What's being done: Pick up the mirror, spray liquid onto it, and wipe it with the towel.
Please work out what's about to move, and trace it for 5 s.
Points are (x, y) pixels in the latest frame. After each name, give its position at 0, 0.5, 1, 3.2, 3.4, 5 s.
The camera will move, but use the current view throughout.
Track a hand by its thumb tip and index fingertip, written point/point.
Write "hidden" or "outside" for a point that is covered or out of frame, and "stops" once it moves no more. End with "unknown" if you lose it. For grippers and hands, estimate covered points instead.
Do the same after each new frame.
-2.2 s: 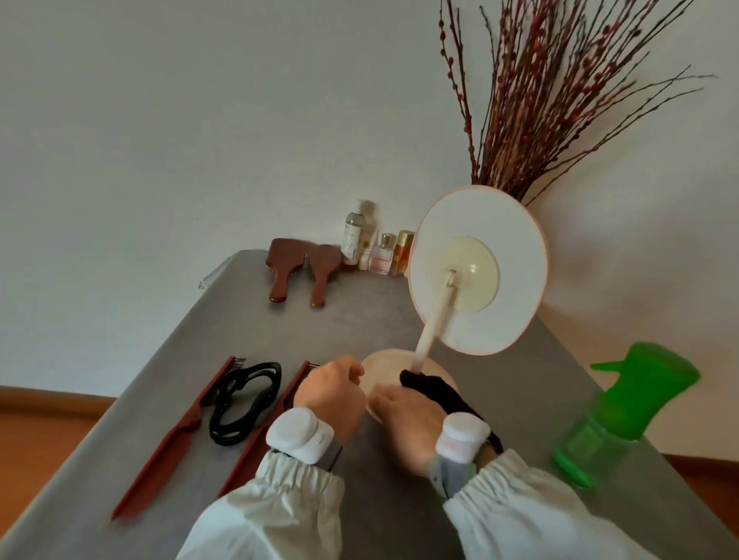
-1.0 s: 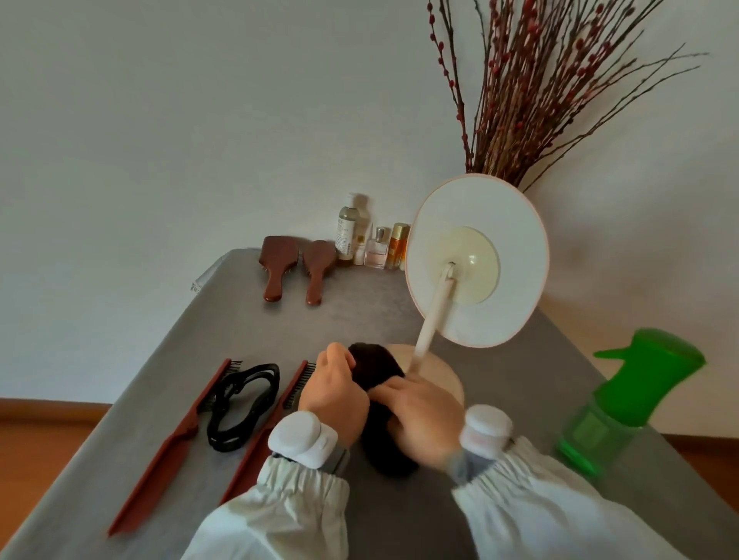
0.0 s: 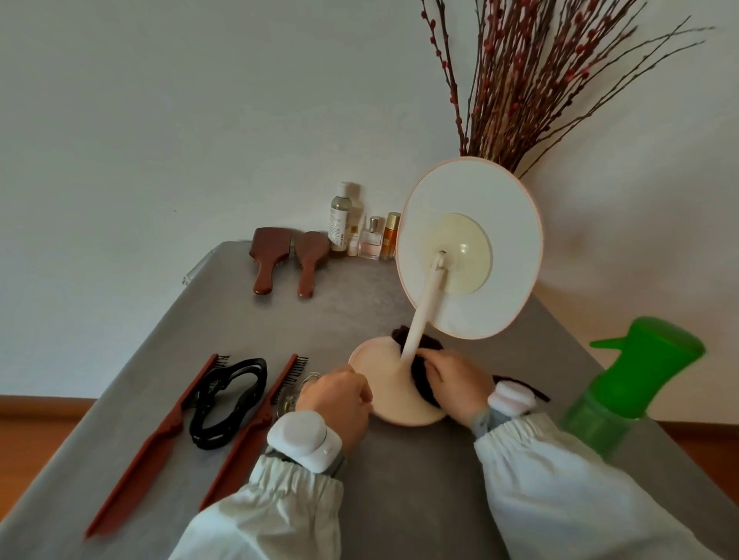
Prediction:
pink and white standing mirror: (446, 275) (444, 276) (444, 276) (460, 287) (458, 287) (457, 274)
dark brown towel: (424, 369) (462, 403) (533, 303) (442, 355) (485, 243) (440, 381)
left hand: (366, 392)/(372, 391) (376, 365)/(369, 374) (391, 331)/(378, 338) (522, 248)/(476, 185) (467, 200)/(469, 197) (521, 249)/(458, 198)
right hand: (426, 359)/(411, 349) (477, 380)/(470, 383) (609, 238)/(593, 226) (464, 245)/(439, 247) (497, 138)/(476, 153) (477, 320)/(453, 329)

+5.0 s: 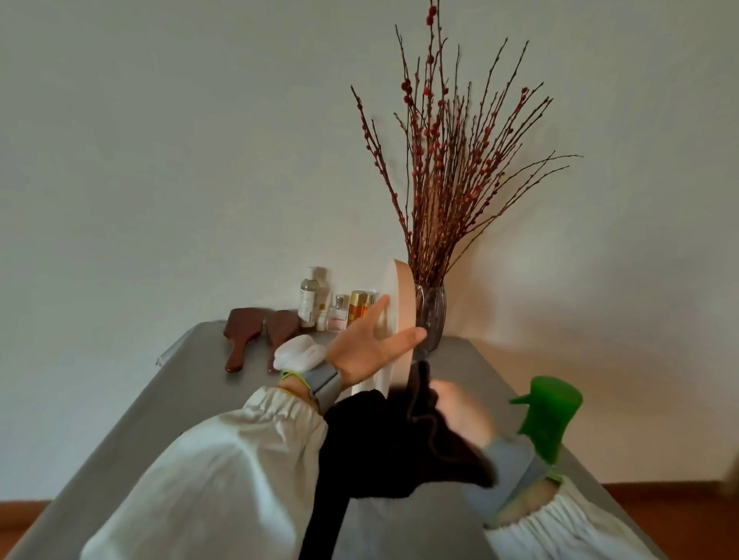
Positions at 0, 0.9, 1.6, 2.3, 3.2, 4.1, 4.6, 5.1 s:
pink and white standing mirror: (395, 346) (384, 355) (384, 355) (384, 353) (384, 336) (362, 307) (352, 293) (352, 293)
dark brown towel: (393, 445) (419, 519) (451, 487) stops
red folding comb: (178, 443) (178, 443) (178, 443) (136, 496) (337, 409) (316, 350) stops
red folding comb: hidden (207, 521) (207, 521) (207, 521) (207, 521) (207, 521) (207, 521) (287, 524)
left hand: (428, 327)/(388, 288) (224, 432)/(225, 442) (147, 458)/(157, 451) (132, 498)/(120, 476) (327, 404)/(332, 409) (282, 363)/(287, 365) (239, 390)/(247, 394) (253, 437)/(262, 424)
right hand: (404, 385)/(387, 394) (381, 444)/(390, 450) (221, 506)/(218, 486) (327, 476)/(334, 467) (345, 451)/(323, 433) unknown

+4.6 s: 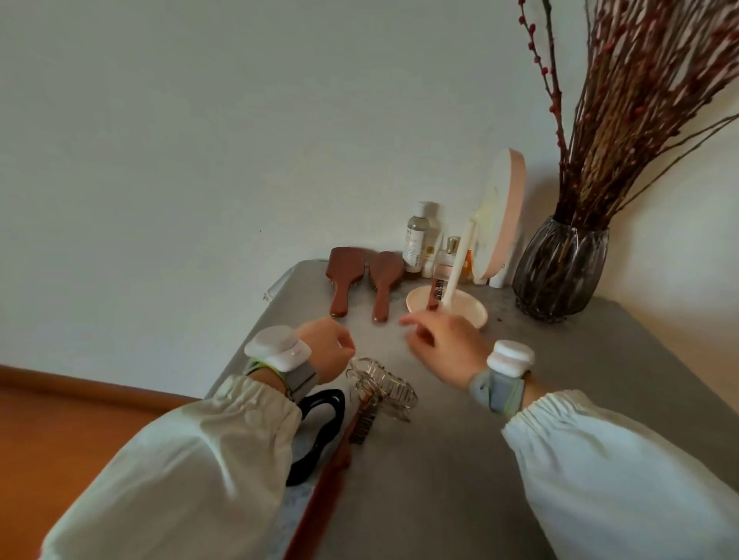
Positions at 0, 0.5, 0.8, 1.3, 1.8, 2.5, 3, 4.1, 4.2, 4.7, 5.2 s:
dark brown towel: (671, 543) (671, 543) (671, 543) (671, 543) (671, 543) (671, 543) (671, 543) (671, 543) (671, 543) (671, 543) (584, 529)
red folding comb: (337, 468) (416, 515) (523, 448) (476, 333) (459, 314) stops
black hair claw clip: (316, 433) (316, 433) (316, 433) (316, 433) (316, 433) (303, 440) (444, 341) (476, 304) (476, 303) (487, 306) (487, 306)
silver metal hair claw clip: (383, 387) (383, 399) (389, 361) (388, 358) (376, 348) (324, 319) (384, 306) (422, 293) stops
left hand: (349, 345)/(357, 349) (367, 402)/(374, 387) (378, 373)/(375, 362) (386, 360)/(378, 346) (373, 339)/(368, 327) (294, 324)/(310, 302) (374, 307)/(376, 297) (426, 295)/(418, 281) (418, 297)/(413, 280) (422, 322)/(429, 314) (471, 414)/(456, 386)
right hand: (409, 329)/(398, 320) (385, 509)/(393, 487) (491, 428)/(476, 412) (475, 329)/(468, 327) (463, 317)/(454, 320) (314, 409)/(314, 405) (460, 343)/(466, 355) (494, 308)/(482, 295) (495, 308)/(483, 294) (507, 332)/(512, 350) (517, 438)/(528, 439)

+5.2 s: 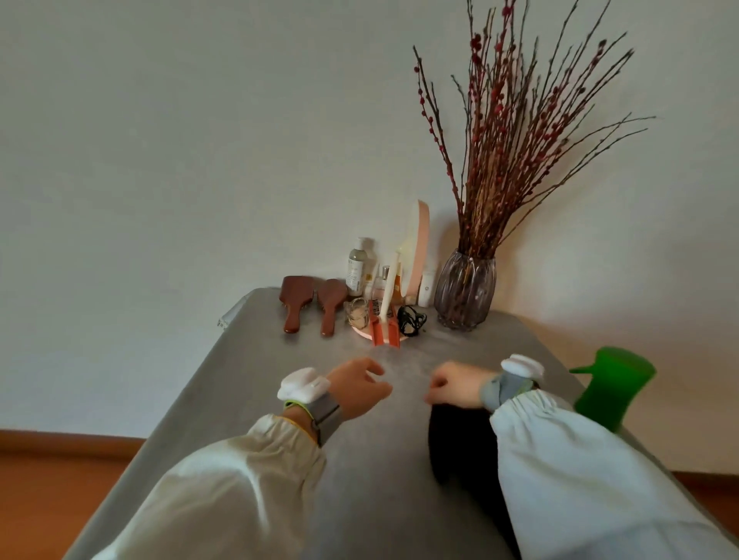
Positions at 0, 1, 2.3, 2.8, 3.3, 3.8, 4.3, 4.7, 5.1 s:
dark brown towel: (464, 448) (357, 379) (390, 415) (387, 398) (385, 358) (393, 333) (382, 456) (366, 431) (356, 430)
left hand: (392, 382)/(383, 368) (299, 301)/(290, 310) (376, 360)/(376, 333) (359, 321)/(361, 311) (349, 264)/(346, 236) (360, 259)/(347, 249) (332, 453)/(331, 442) (336, 400)/(328, 382) (337, 447)/(330, 420)
right hand: (425, 399)/(435, 403) (430, 337)/(428, 343) (407, 329)/(378, 309) (438, 319)/(425, 314) (468, 269)/(446, 258) (464, 260)/(454, 254) (442, 444)/(429, 440) (406, 386)/(400, 371) (365, 432)/(365, 422)

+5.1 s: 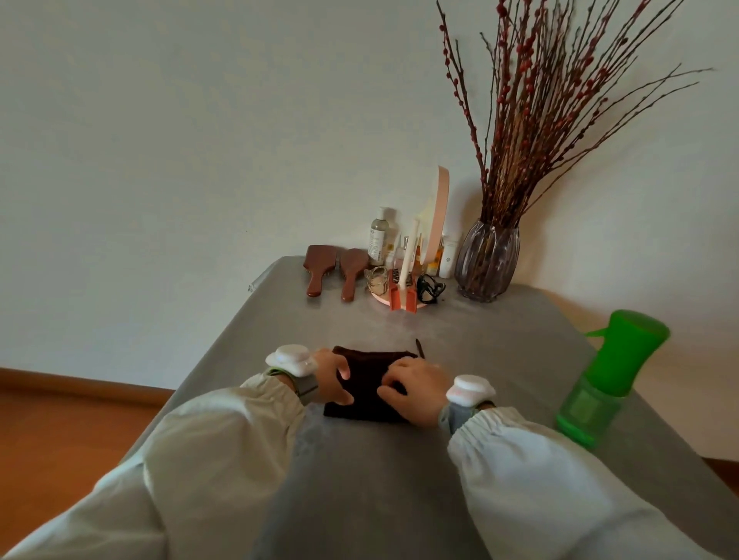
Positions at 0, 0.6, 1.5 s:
dark brown towel: (369, 384) (473, 361) (502, 363)
left hand: (350, 396)/(345, 373) (363, 363)/(356, 350) (393, 345)/(390, 340)
right hand: (376, 383)/(376, 375) (458, 371)/(464, 355) (470, 359)/(470, 351)

